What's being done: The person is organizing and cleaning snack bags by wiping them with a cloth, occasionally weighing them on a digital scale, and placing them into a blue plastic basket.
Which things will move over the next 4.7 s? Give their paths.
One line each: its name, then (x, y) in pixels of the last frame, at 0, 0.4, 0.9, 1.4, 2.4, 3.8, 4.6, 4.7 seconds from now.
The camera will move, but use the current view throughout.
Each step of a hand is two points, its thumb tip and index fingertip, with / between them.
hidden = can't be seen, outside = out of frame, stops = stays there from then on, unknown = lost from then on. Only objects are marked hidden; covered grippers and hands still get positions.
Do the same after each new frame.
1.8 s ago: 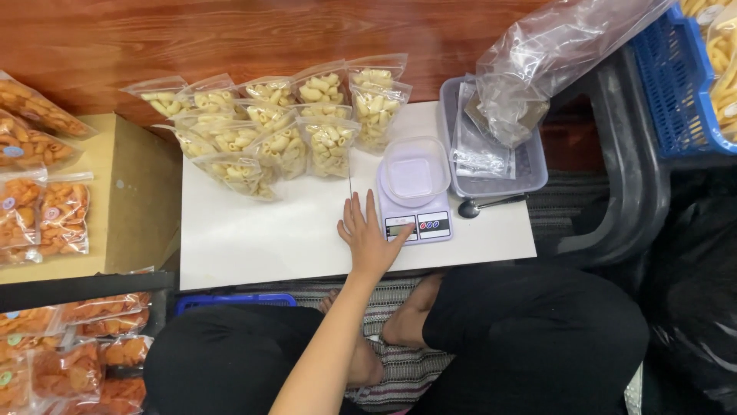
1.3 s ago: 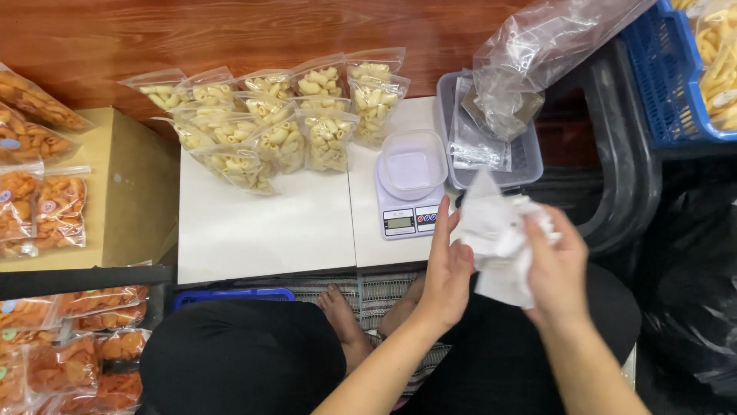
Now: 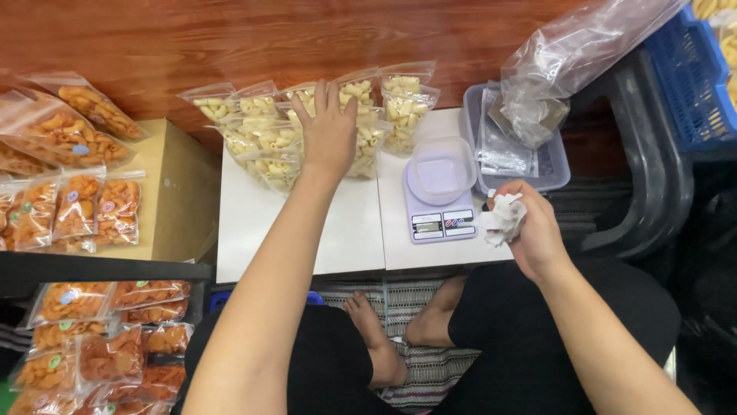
white wiping cloth: (503, 219) (500, 216) (478, 188) (424, 212) (400, 239) (404, 220) (354, 260) (361, 259)
zip bag of pale snacks: (364, 146) (362, 148) (376, 200) (407, 280) (378, 288) (379, 199) (338, 226) (343, 231)
zip bag of pale snacks: (236, 141) (236, 141) (236, 141) (236, 141) (236, 141) (240, 191) (235, 207) (235, 207)
left hand: (350, 132)/(355, 102) (349, 122)/(351, 124) (372, 159)/(372, 153) (406, 265)/(389, 213) (399, 295)/(352, 200) (272, 193)/(251, 183) (323, 203)/(361, 185) (332, 211)/(361, 189)
right hand: (507, 203)/(498, 203) (514, 204)/(499, 193) (480, 202)/(509, 160) (418, 214)/(424, 191) (390, 234)/(405, 237) (373, 215)/(382, 199) (347, 300)/(346, 231) (359, 283)/(358, 224)

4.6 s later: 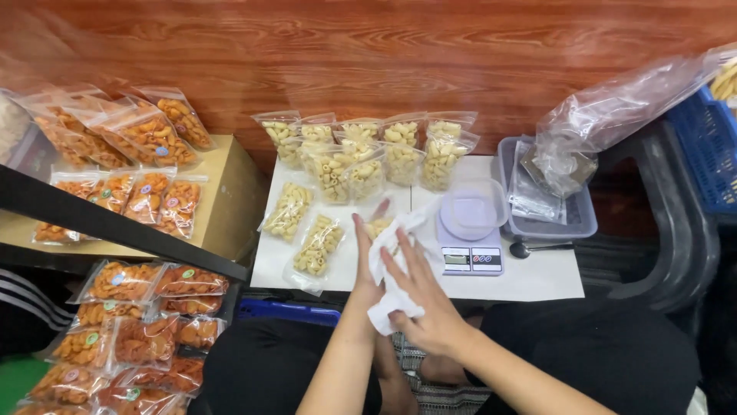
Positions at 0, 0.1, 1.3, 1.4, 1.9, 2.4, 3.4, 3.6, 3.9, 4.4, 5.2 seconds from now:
white wiping cloth: (397, 265) (402, 267) (451, 259) (446, 248) (419, 279) (426, 253) (460, 257) (504, 232) (435, 283) (451, 277) (438, 290)
zip bag of pale snacks: (382, 236) (385, 242) (425, 284) (437, 302) (399, 265) (416, 301) (442, 307) (436, 312) (420, 326) (394, 251) (408, 249)
zip bag of pale snacks: (317, 248) (317, 248) (317, 248) (317, 248) (317, 248) (317, 248) (317, 248) (317, 248) (317, 248) (317, 248) (335, 242)
left hand: (368, 217)/(402, 207) (375, 224)/(401, 210) (419, 262)/(416, 248) (426, 268)/(429, 250) (393, 240)/(413, 237) (417, 252)/(411, 238) (448, 276)/(437, 265) (455, 288)/(451, 292) (445, 301)/(436, 311) (390, 215)/(396, 229) (342, 256)/(320, 226)
right hand: (388, 300)/(392, 239) (398, 288)/(401, 236) (458, 256)/(444, 230) (441, 262)/(438, 231) (410, 286)/(400, 258) (424, 267)/(411, 245) (443, 239)/(457, 229) (497, 216)/(504, 217) (429, 268)/(433, 270) (442, 260)/(438, 239) (417, 263)/(424, 249)

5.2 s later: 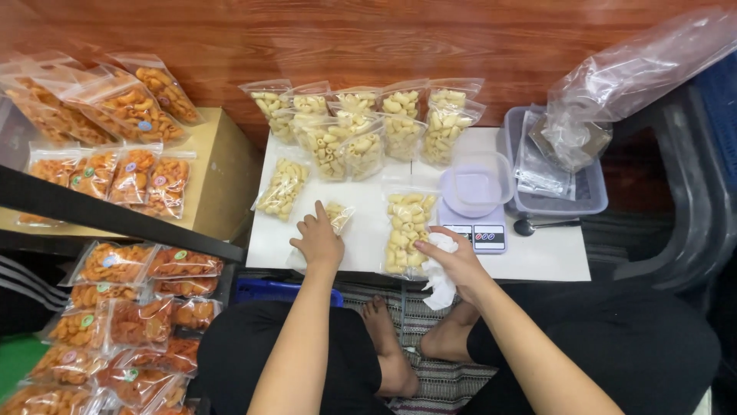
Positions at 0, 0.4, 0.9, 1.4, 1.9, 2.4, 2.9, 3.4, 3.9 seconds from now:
white wiping cloth: (439, 271) (495, 236) (494, 236) (491, 238) (493, 235) (485, 236) (490, 235) (493, 234) (461, 243)
zip bag of pale snacks: (408, 228) (503, 173) (499, 172) (498, 175) (499, 171) (489, 171) (497, 172) (498, 171) (456, 187)
zip bag of pale snacks: (332, 222) (401, 196) (414, 186) (405, 195) stops
zip bag of pale snacks: (282, 188) (282, 188) (282, 188) (288, 197) (307, 205) (304, 227) (417, 184) (418, 178) (399, 187)
left hand: (340, 236)/(317, 205) (393, 212)/(393, 185) (394, 200)/(399, 183) (305, 211)/(261, 190) (316, 229)/(285, 205) (303, 249)/(292, 221) (407, 215)/(413, 178) (400, 199)/(412, 174) (323, 220)/(313, 193)
right hand: (417, 243)/(425, 229) (492, 194)/(498, 189) (492, 196)/(501, 191) (487, 196)/(495, 189) (488, 196)/(497, 189) (479, 198)/(489, 190) (489, 195)/(499, 187) (488, 195)/(497, 186) (452, 210)/(462, 200)

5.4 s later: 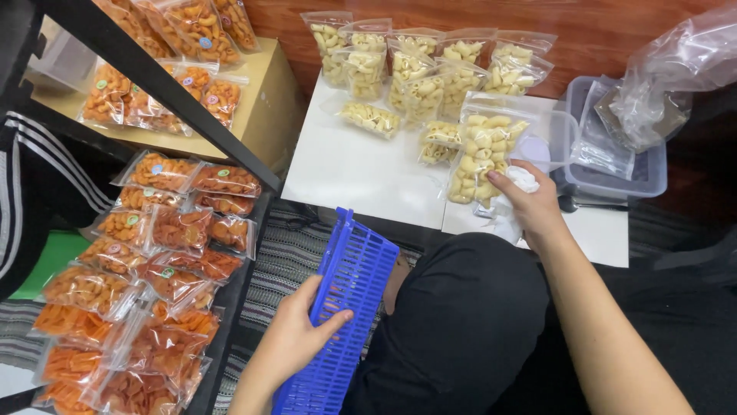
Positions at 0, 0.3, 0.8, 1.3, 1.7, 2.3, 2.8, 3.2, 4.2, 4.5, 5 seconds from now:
white wiping cloth: (514, 194) (509, 189) (538, 149) (507, 158) (516, 149) (536, 167) (514, 182) (498, 194) (443, 134) (470, 149) (424, 167)
zip bag of pale snacks: (485, 153) (485, 134) (510, 102) (469, 113) (489, 106) (499, 120) (471, 133) (437, 139) (417, 183) (442, 170) (409, 166)
shallow royal-blue plastic basket: (340, 317) (341, 312) (364, 231) (361, 212) (377, 195) (369, 185) (361, 179) stops
left hand: (349, 311)/(344, 286) (350, 321)/(338, 285) (391, 263)/(395, 230) (389, 263)/(399, 244) (394, 264)/(389, 257) (378, 263)/(377, 231) (353, 209)/(356, 205) (372, 139)/(380, 136) (429, 151)/(434, 146) (443, 155)/(425, 129) (414, 134)/(423, 128)
right hand: (489, 174)/(495, 166) (491, 154)/(495, 145) (507, 111)/(523, 109) (471, 137)/(494, 117) (486, 130)/(512, 107) (503, 137)/(526, 116) (475, 152)/(492, 137) (463, 155)/(464, 137) (439, 160)/(426, 142) (474, 141)/(473, 117) (440, 156)/(424, 132)

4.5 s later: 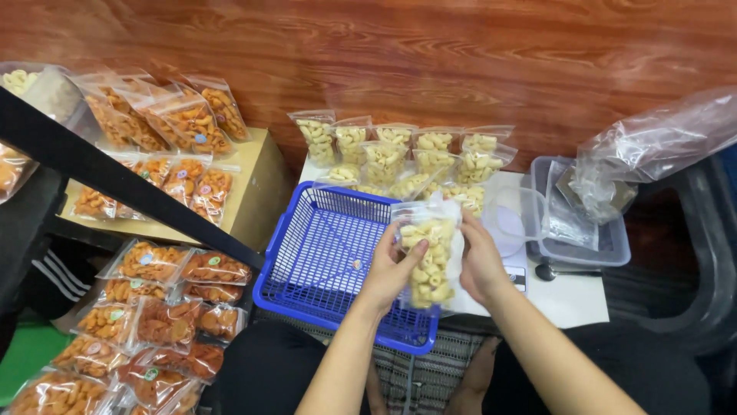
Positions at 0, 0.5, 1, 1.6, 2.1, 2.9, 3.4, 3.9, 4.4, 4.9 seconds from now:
white wiping cloth: (451, 231) (411, 258) (408, 314) (373, 233) (343, 217) (401, 209) (454, 174) (485, 193) (422, 224) (471, 220)
zip bag of pale snacks: (427, 256) (397, 258) (367, 227) (346, 217) (319, 200) stops
zip bag of pale snacks: (412, 184) (412, 184) (412, 184) (412, 184) (412, 184) (412, 184) (422, 174) (454, 257) (426, 279) (418, 272)
left hand: (427, 245)/(408, 218) (399, 224)/(406, 214) (375, 209)/(348, 188) (299, 185)/(292, 169) (311, 207)/(297, 184) (310, 209)/(290, 183) (301, 181)/(290, 167) (448, 218)/(448, 186) (392, 206)/(430, 206) (418, 214)/(432, 204)
right hand: (454, 225)/(451, 201) (425, 250)/(408, 223) (424, 305)/(408, 295) (352, 234)/(362, 215) (334, 217)/(340, 207) (395, 217)/(392, 191) (464, 180)/(450, 163) (480, 182)/(485, 153) (424, 239)/(404, 219) (472, 212)/(459, 196)

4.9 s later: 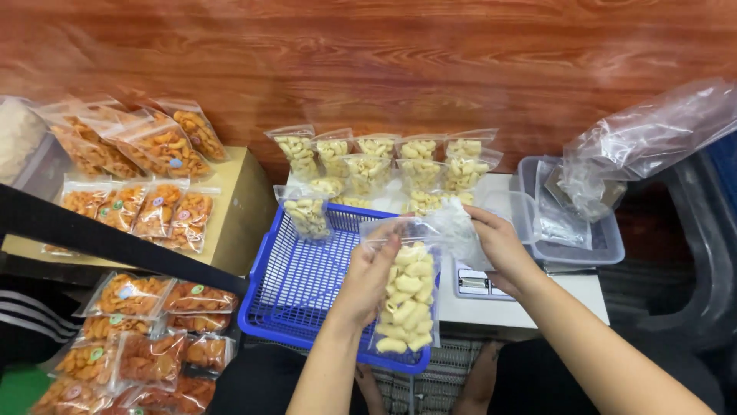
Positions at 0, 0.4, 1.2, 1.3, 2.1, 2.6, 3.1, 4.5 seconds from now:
white wiping cloth: (457, 228) (422, 240) (424, 234) (424, 231) (466, 226) (492, 231) (433, 230) (423, 239)
zip bag of pale snacks: (404, 288) (419, 288) (416, 296) (417, 296) (414, 283) (415, 280) (403, 248) (433, 279)
left hand: (400, 229)/(414, 217) (400, 241)/(422, 234) (389, 222)/(420, 233) (397, 228)/(430, 239) (414, 238)/(399, 218) (401, 228)/(407, 250) (408, 232)/(399, 210) (401, 221)/(410, 216)
right hand: (457, 220)/(444, 204) (430, 257)/(417, 228) (412, 263)/(396, 232) (419, 260)/(403, 233) (438, 240)/(446, 224) (488, 195)/(477, 207) (422, 247)/(429, 216) (456, 232)/(445, 204)

